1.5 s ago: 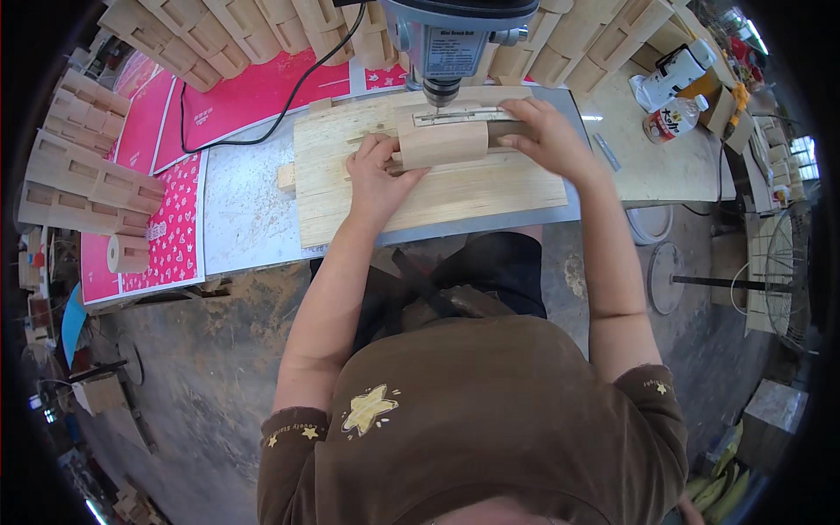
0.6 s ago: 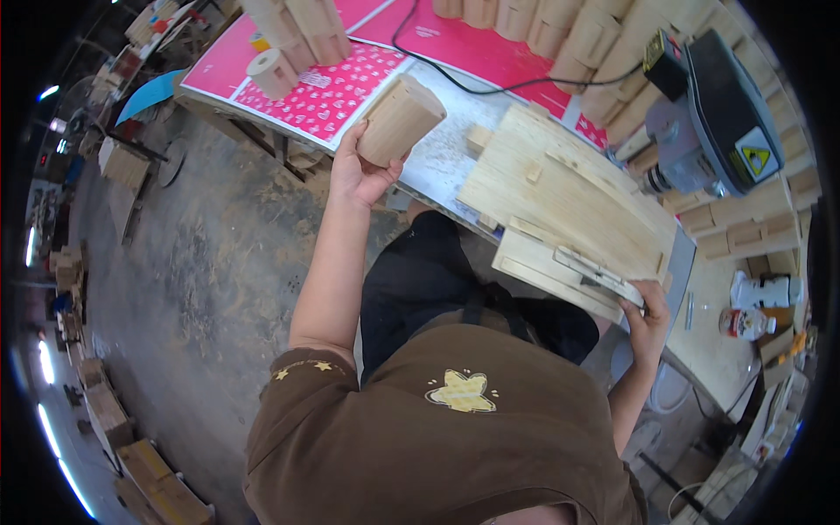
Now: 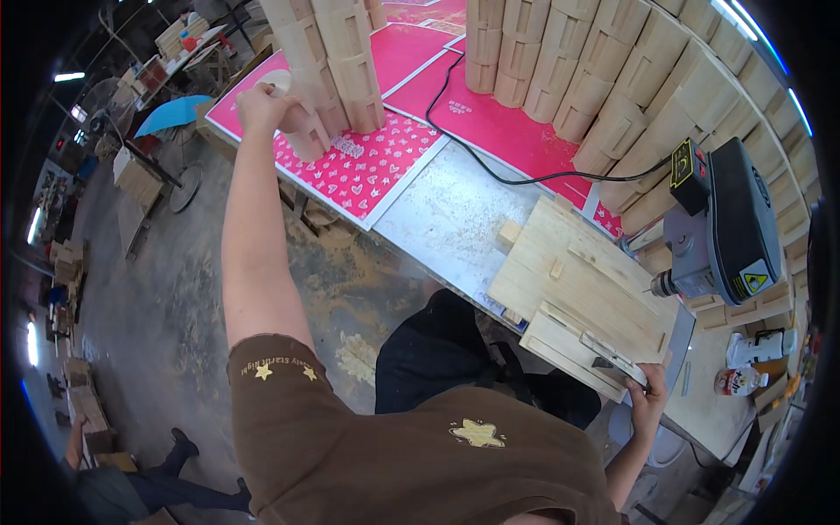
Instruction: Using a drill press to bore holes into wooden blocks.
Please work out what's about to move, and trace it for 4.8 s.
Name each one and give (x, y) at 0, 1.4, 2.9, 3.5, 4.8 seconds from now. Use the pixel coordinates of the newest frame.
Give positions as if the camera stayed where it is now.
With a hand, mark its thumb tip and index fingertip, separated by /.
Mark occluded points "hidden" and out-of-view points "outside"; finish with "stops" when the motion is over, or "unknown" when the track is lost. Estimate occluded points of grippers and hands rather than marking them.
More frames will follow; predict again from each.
rounded slotted wooden block: (285, 101) (311, 105) stops
rounded slotted wooden block: (618, 129) (592, 125) (612, 315) (613, 292) (622, 303)
wooden jig with guide strip: (602, 361) (596, 373) (636, 345) (646, 321) (651, 325)
left hand: (298, 102)/(273, 94) (584, 123)/(570, 100) (575, 336)/(580, 294) (572, 305)/(580, 271) (584, 312)/(593, 279)
right hand: (627, 383)/(636, 370) (613, 392)/(625, 377) (642, 351)/(655, 337) (752, 296)/(766, 281) (728, 311)/(718, 312)

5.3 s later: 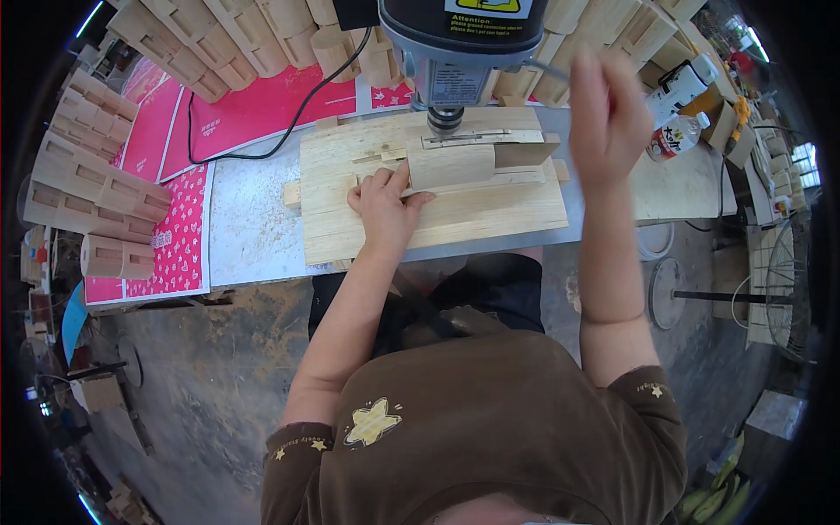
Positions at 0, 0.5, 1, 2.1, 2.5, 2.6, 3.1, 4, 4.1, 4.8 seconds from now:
rounded slotted wooden block: (450, 160) (437, 165) (334, 245) (438, 156) (421, 161) (425, 160) (423, 160) (453, 158) stops
wooden jig with guide strip: (512, 154) (499, 160) (507, 214) (498, 151) (484, 156) (488, 156) (485, 156) (513, 154) stops
metal drill press feed lever: (549, 70) hidden hidden hidden hidden hidden (534, 87) (542, 79) (539, 92) hidden
left hand: (429, 197)/(410, 163) (418, 198)/(403, 174) (324, 275)/(307, 260) (429, 206)/(390, 152) (406, 202)/(371, 150) (409, 200)/(375, 148) (408, 202)/(377, 149) (433, 199)/(403, 145) (435, 198)/(406, 143) (432, 191)/(408, 161)
right hand: (564, 63)/(563, 62) (513, 152)/(513, 133) (546, 214)/(546, 193) (513, 151)/(513, 127) (536, 89)/(547, 51) (584, 1)/outside (536, 132)/(531, 114) (565, 101)/(557, 104) (542, 132)/(537, 130) outside/(543, 5)

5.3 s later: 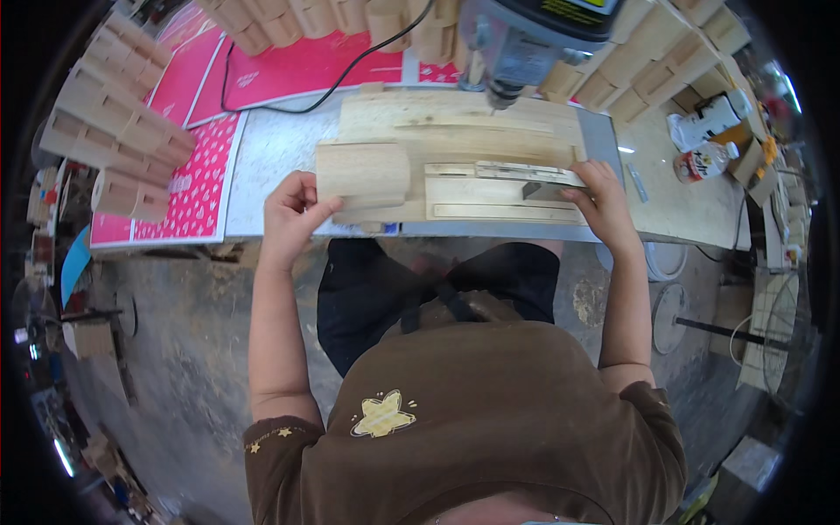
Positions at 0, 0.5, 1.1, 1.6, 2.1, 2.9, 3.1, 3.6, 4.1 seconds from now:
rounded slotted wooden block: (364, 176) (402, 204) (474, 165) (461, 138) (451, 140) (496, 140) (481, 141) stops
wooden jig with guide strip: (532, 190) (510, 201) (534, 172) (521, 144) (512, 142) (556, 147) (543, 144) (543, 140) (554, 147)
metal drill press feed lever: hidden hidden hidden hidden (591, 61) (622, 23) (582, 76) (592, 59) hidden
left hand: (345, 200)/(333, 190) (372, 187)/(367, 209) (453, 213)/(429, 163) (430, 177)/(422, 140) (423, 178)/(418, 144) (465, 176)/(461, 137) (454, 177)/(448, 138) (454, 175)/(443, 138) (468, 171)/(451, 148)
right hand: (564, 194)/(568, 173) (548, 198)/(549, 176) (546, 176)/(551, 149) (564, 105)/(577, 76) (617, 50)/(608, 54) outside/(629, 7) (597, 104)/(591, 111) (612, 45)/(609, 44) (574, 149)/(570, 128)

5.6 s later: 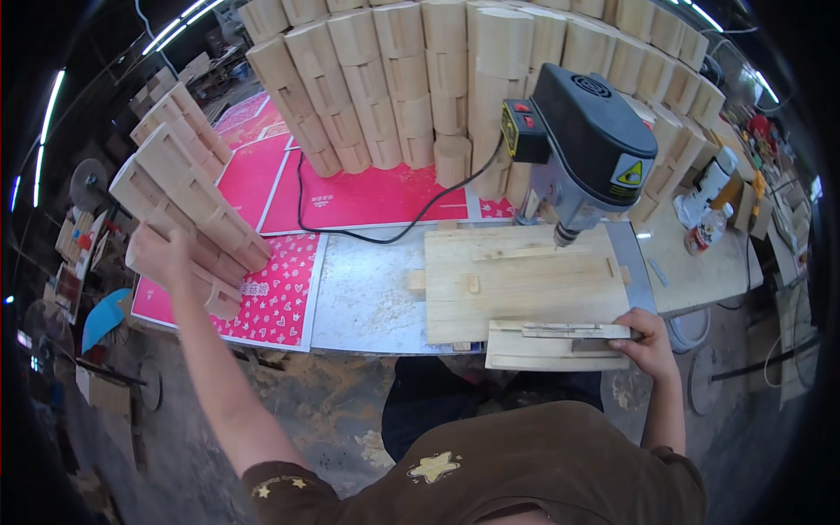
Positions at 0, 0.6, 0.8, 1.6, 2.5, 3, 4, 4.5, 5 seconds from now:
rounded slotted wooden block: (453, 160) (448, 156) (447, 155) (503, 335) (547, 322) (551, 267) (526, 268) (528, 267) (546, 265)
wooden jig with guide strip: (581, 344) (575, 352) (576, 353) (573, 317) (576, 313) (586, 265) (563, 264) (566, 263) (584, 262)
left hand: (174, 228)/(153, 217) (459, 177)/(423, 160) (451, 175)/(416, 162) (504, 323)/(491, 297) (457, 277)/(462, 277) (529, 311)/(509, 270) (495, 302)/(487, 271) (497, 301)/(489, 270) (519, 299)/(514, 264)
right hand: (613, 346)/(615, 329) (609, 355)/(610, 340) (611, 357)/(612, 340) (610, 314)/(607, 299) (588, 314)/(587, 298) (594, 264)/(596, 248) (639, 205)/(634, 204) (623, 234)/(620, 231) (640, 179)/(636, 182)

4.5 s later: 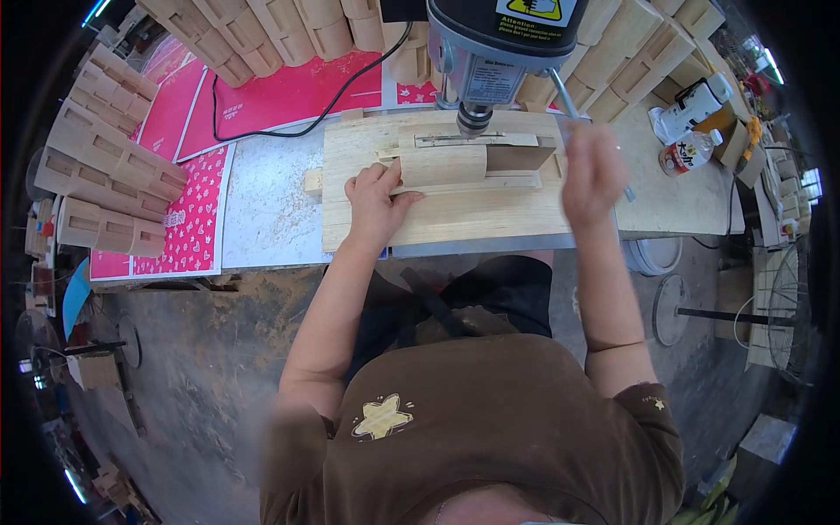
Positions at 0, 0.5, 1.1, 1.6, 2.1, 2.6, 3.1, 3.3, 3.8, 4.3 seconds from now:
rounded slotted wooden block: (442, 159) (467, 157) (470, 156) (474, 157) (371, 204) (396, 222) (461, 194) (464, 170) (447, 159) (436, 161)
wooden jig with guide strip: (504, 157) (527, 157) (531, 157) (531, 157) (504, 207) (503, 212) (520, 194) (523, 177) (507, 158) (498, 158)
metal drill press feed lever: (563, 94) (570, 69) (577, 70) hidden hidden hidden hidden hidden hidden (573, 66)
left hand: (417, 199)/(406, 163) (443, 197)/(436, 156) (442, 197)/(433, 158) (447, 191)/(433, 161) (348, 206)/(339, 220) (369, 202)/(361, 226) (451, 207)/(428, 193) (450, 205)/(422, 175) (426, 197)/(407, 162) (422, 198)/(405, 164)
right hand: (570, 122)/(565, 119) (594, 48)/(591, 55) (593, 49)/(586, 48) (542, 141)/(542, 116) (542, 197)/(540, 175) (538, 205)/(536, 183) (531, 193)/(532, 169) (533, 178)/(535, 153) (525, 139)/(527, 111) (606, 49)/(597, 46)

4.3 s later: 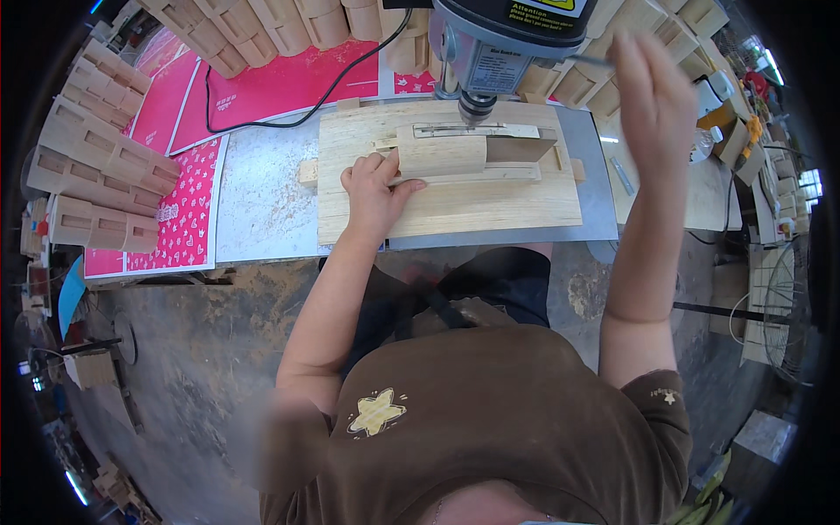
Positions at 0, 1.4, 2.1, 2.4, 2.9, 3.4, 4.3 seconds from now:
rounded slotted wooden block: (441, 150) (483, 148) (466, 154) (362, 200) (462, 195) (458, 145) (450, 144)
wooden jig with guide strip: (504, 150) (538, 151) (528, 163) (515, 206) (522, 200) (518, 148) (513, 146)
metal drill press feed lever: (589, 60) (570, 97) hidden hidden hidden hidden (569, 94)
left hand: (425, 187)/(409, 153) (457, 178)/(444, 147) (439, 186)/(425, 162) (342, 208)/(334, 216) (439, 200)/(422, 201) (435, 187)/(414, 145) (426, 184)/(411, 151)
right hand: (624, 46)/(614, 42) (566, 136)/(561, 127) (548, 160)/(551, 142) (555, 204)/(556, 182) (538, 204)/(539, 179) (528, 150)/(527, 122) (557, 133)/(554, 130)

